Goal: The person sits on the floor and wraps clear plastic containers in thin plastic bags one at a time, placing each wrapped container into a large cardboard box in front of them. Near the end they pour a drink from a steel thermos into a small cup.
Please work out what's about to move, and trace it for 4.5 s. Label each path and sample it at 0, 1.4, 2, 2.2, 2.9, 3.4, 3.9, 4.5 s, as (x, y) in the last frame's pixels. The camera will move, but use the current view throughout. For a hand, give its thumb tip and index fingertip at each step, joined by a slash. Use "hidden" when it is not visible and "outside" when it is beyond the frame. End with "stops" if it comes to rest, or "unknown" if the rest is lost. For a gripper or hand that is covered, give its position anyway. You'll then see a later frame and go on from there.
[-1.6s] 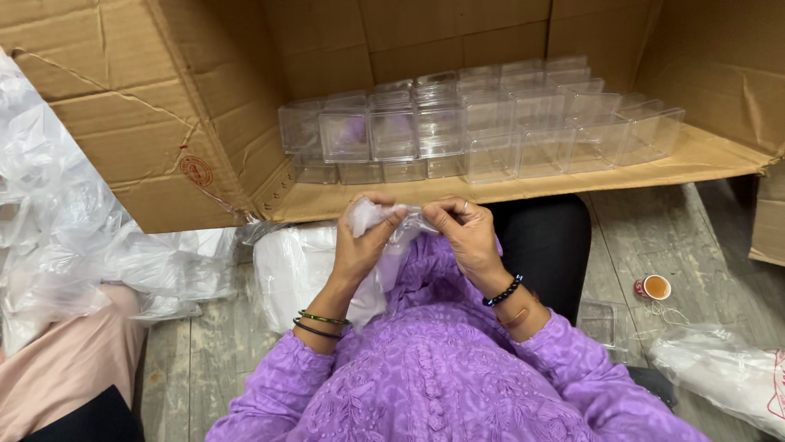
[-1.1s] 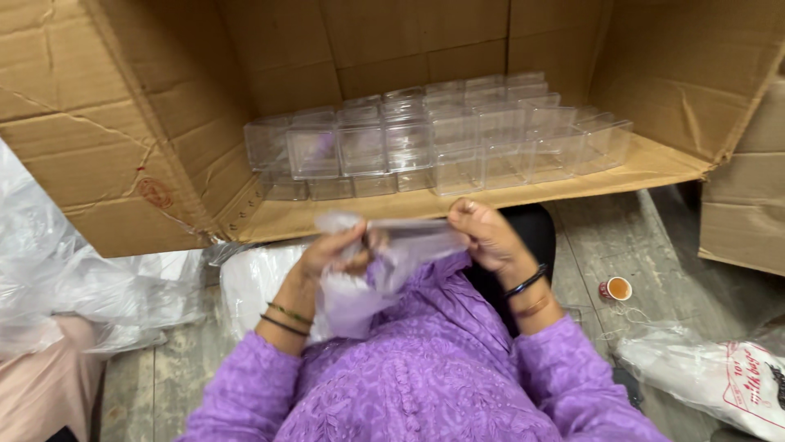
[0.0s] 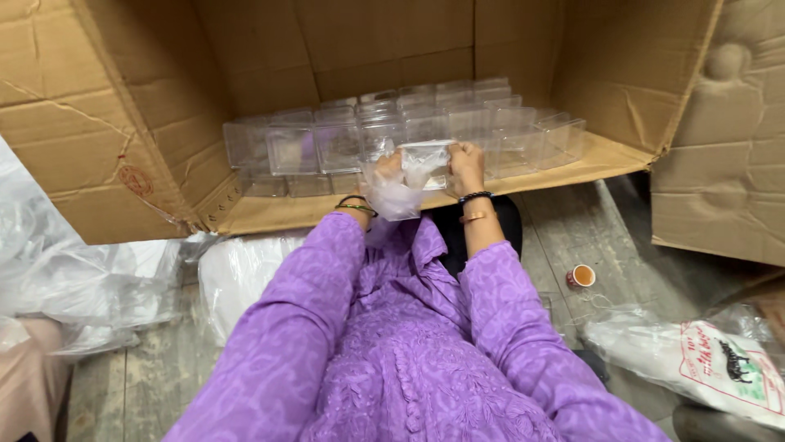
thin translucent plastic bag: (390, 199) (244, 402) (146, 384) (104, 343) (151, 412) (326, 240) (306, 245) (303, 260)
thin translucent plastic bag: (424, 165) (278, 272) (44, 299) (10, 264) hidden hidden hidden hidden
flat pack of white plastic bags: (245, 276) (245, 276) (215, 305) (227, 305) (313, 291) (344, 296) stops
clear plastic container: (417, 132) (417, 132) (417, 132) (417, 132) (417, 132) (417, 132) (412, 109) (351, 128)
clear plastic container: (505, 156) hidden hidden hidden hidden hidden hidden (500, 129)
left hand: (410, 152)/(409, 160) (273, 290)/(285, 308) (65, 295)/(110, 300) (31, 264)/(83, 274) (81, 313)/(94, 313) (376, 172)/(369, 176) (327, 187)/(330, 188) (308, 183)/(307, 187)
right hand: (445, 132)/(441, 140) (299, 233)/(289, 234) (266, 307)/(254, 300) (263, 307)/(256, 299) (373, 263)/(363, 257) (480, 159)/(488, 134) (423, 179)/(432, 148) (512, 172)/(512, 129)

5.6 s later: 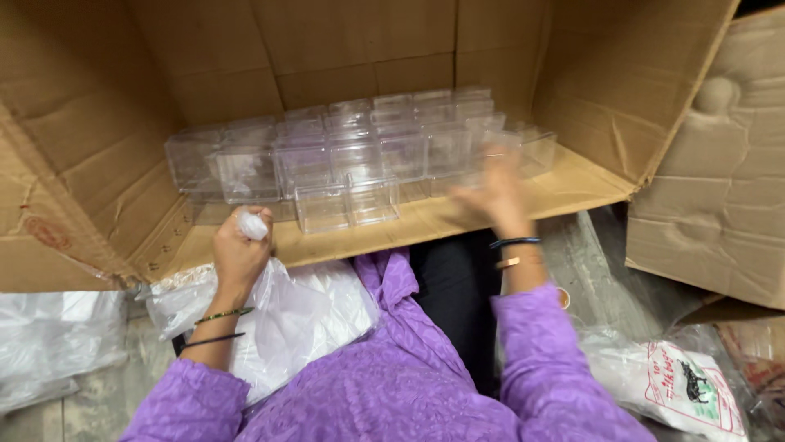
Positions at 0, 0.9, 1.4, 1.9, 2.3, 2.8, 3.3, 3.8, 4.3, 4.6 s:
thin translucent plastic bag: (272, 301) (271, 298) (272, 305) (271, 311) (268, 303) (272, 308) (275, 307) (167, 325) (112, 282) (121, 319)
clear plastic container: (491, 166) (407, 197) (398, 199) (398, 199) (398, 199) (398, 199) (398, 199) (398, 199) (398, 199) hidden
clear plastic container: hidden (490, 151) (491, 156) (443, 190) (440, 192) (440, 192) (440, 192) (440, 192) (440, 192) hidden
clear plastic container: (535, 152) (535, 152) (535, 152) (535, 152) (523, 150) (485, 182) (458, 185) stops
clear plastic container: hidden hidden hidden hidden hidden hidden (516, 140) (516, 141) (511, 164) (355, 202)
clear plastic container: hidden hidden hidden hidden (224, 170) (224, 170) (224, 170) (224, 170) (173, 162) outside
left hand: (268, 212)/(264, 216) (272, 210)/(268, 212) (269, 210)/(265, 213) (266, 211)/(262, 213) (265, 211)/(260, 213) (266, 211)/(261, 215) (266, 213)/(261, 214) (137, 218)/(133, 220) (211, 177)/(162, 148) (75, 237)/(10, 219)
right hand: (456, 192)/(490, 145) (421, 184)/(435, 153) (474, 154)/(507, 126) (435, 194)/(450, 160) (513, 161)/(549, 123) (464, 193)/(495, 152) (506, 143)/(512, 130) (504, 164)/(543, 120) (477, 186)/(526, 144) (348, 228)/(366, 166)

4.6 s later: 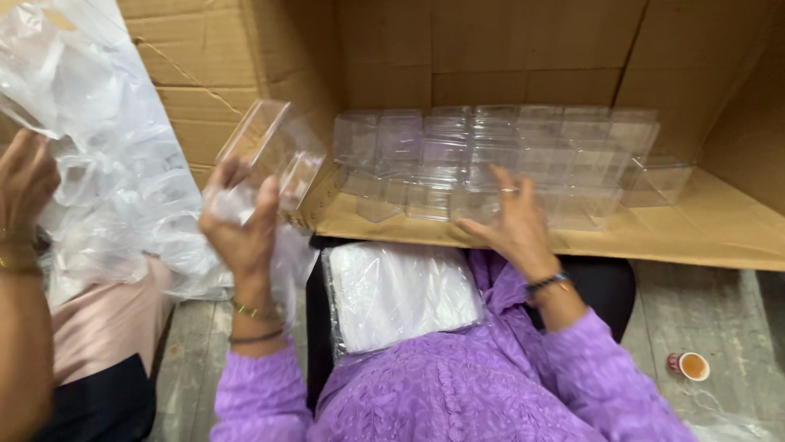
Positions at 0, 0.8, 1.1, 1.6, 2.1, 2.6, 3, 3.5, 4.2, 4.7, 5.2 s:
thin translucent plastic bag: (285, 252) (291, 318) (336, 256) (338, 244) (337, 257) (331, 261) (329, 263) (329, 267) stops
clear plastic container: (481, 203) (398, 185) hidden hidden hidden hidden hidden hidden hidden hidden hidden
clear plastic container: (272, 153) (264, 216) (365, 177) (380, 196) (383, 200) stops
clear plastic container: (659, 180) (659, 180) (659, 180) (659, 180) (659, 180) (647, 174) (549, 201) (528, 210) (528, 210) hidden hidden
clear plastic container: hidden hidden hidden hidden hidden hidden hidden (663, 164) (732, 160) (542, 208) (541, 219)
clear plastic container: hidden hidden hidden hidden hidden hidden hidden hidden hidden (648, 126) (630, 130)
left hand: (273, 179)/(237, 157) (252, 228)/(257, 204) (359, 184)/(349, 155) (363, 205)/(366, 182) (381, 203)/(366, 206) (378, 205)/(353, 202) (377, 206)/(354, 203) (373, 208)/(346, 215) (371, 212)/(347, 218) (376, 209)/(349, 218) (372, 213)/(348, 224)
right hand: (467, 226)/(500, 170) (389, 193)/(388, 153) (461, 147)/(475, 116) (535, 207)/(547, 186) (512, 197)/(534, 161) (629, 190)/(652, 159) (556, 213)/(583, 178) (642, 155)/(670, 141) (729, 148)/outside (539, 213)/(537, 159) (605, 159)/(633, 124)

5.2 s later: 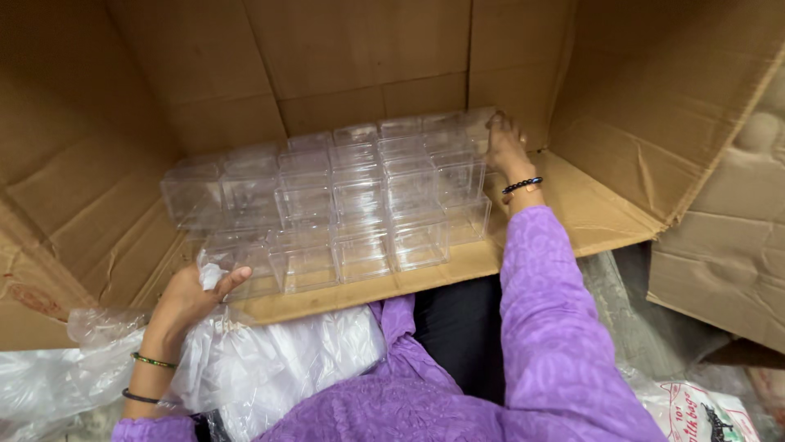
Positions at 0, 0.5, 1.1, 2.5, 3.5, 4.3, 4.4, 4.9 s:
thin translucent plastic bag: (206, 356) (200, 352) (202, 348) (195, 352) (214, 358) (270, 318) (269, 318) (260, 339)
clear plastic container: (483, 130) (497, 229) (472, 235) (472, 235) hidden hidden hidden hidden
clear plastic container: hidden hidden hidden (497, 161) (403, 236) (351, 274) (351, 274) hidden
left hand: (245, 273)/(220, 291) (244, 272)/(217, 291) (242, 274)/(219, 295) (236, 280)/(219, 293) (250, 285)/(226, 297) (273, 296)/(247, 259) (270, 295)/(248, 259) (247, 314)/(240, 269)
right hand: (472, 156)/(488, 119) (503, 230)/(528, 216) (484, 137)/(509, 100) (489, 161)/(505, 128) (414, 259)/(401, 197) (290, 211)/(285, 169) (291, 201)/(289, 160) (318, 295)/(299, 230)

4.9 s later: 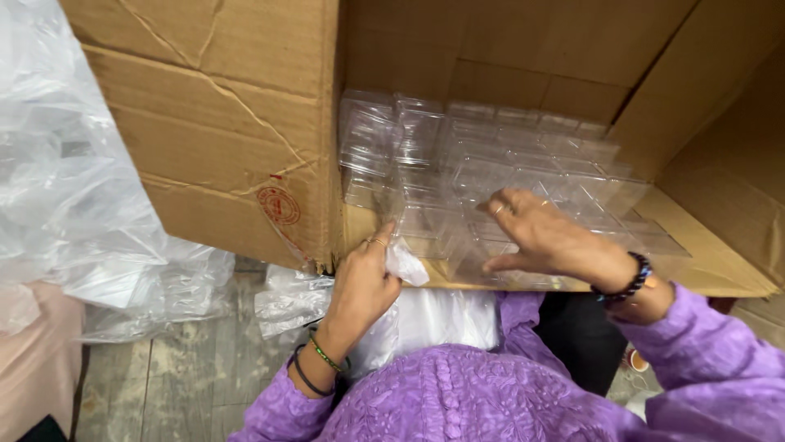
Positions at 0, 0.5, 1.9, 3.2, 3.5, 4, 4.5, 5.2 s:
thin translucent plastic bag: (399, 295) (387, 299) (347, 264) (410, 285) (411, 291) (401, 296) (358, 290) (337, 283)
clear plastic container: hidden hidden hidden (354, 166) (353, 163) (371, 140) outside (644, 275)
left hand: (388, 267)/(390, 220) (384, 260)/(392, 224) (398, 231)/(371, 218) (419, 269)/(394, 224) (427, 265)/(394, 224) (419, 267)/(393, 225) (404, 251)/(376, 240) (391, 236)/(360, 228)
right hand: (487, 271)/(477, 201) (371, 157)/(373, 108) (574, 244)/(601, 223) (373, 207)/(336, 162) (374, 198)/(345, 163) (398, 138)/(391, 94) (725, 276)/outside (625, 259)/(671, 248)

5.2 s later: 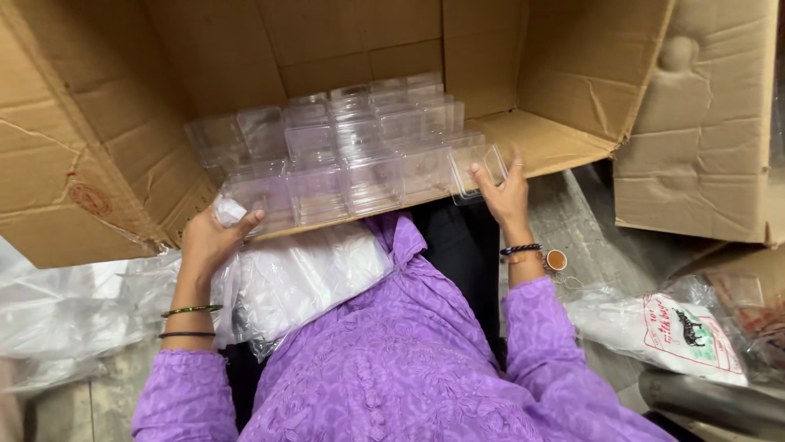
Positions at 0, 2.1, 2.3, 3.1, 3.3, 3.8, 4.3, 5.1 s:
thin translucent plastic bag: (228, 270) hidden hidden (405, 246) (395, 261) (299, 313) (180, 309) (251, 308)
clear plastic container: (477, 169) (464, 156) (464, 156) (464, 156) (464, 156) (464, 156) (464, 156) hidden
steel thermos bottle: (711, 403) (717, 403) (746, 379) (462, 299) (451, 296) (432, 272) (413, 319) (414, 314)
steel thermos cap: hidden outside outside (448, 261) (445, 263) (438, 222) (363, 289) (273, 295)
right hand: (478, 168)/(513, 146) (681, 373)/(736, 427) (683, 348)/(757, 402) (427, 334)/(419, 249) (419, 320)/(411, 256) (406, 308)/(430, 244) (386, 324)/(407, 250) (364, 403)/(512, 334)

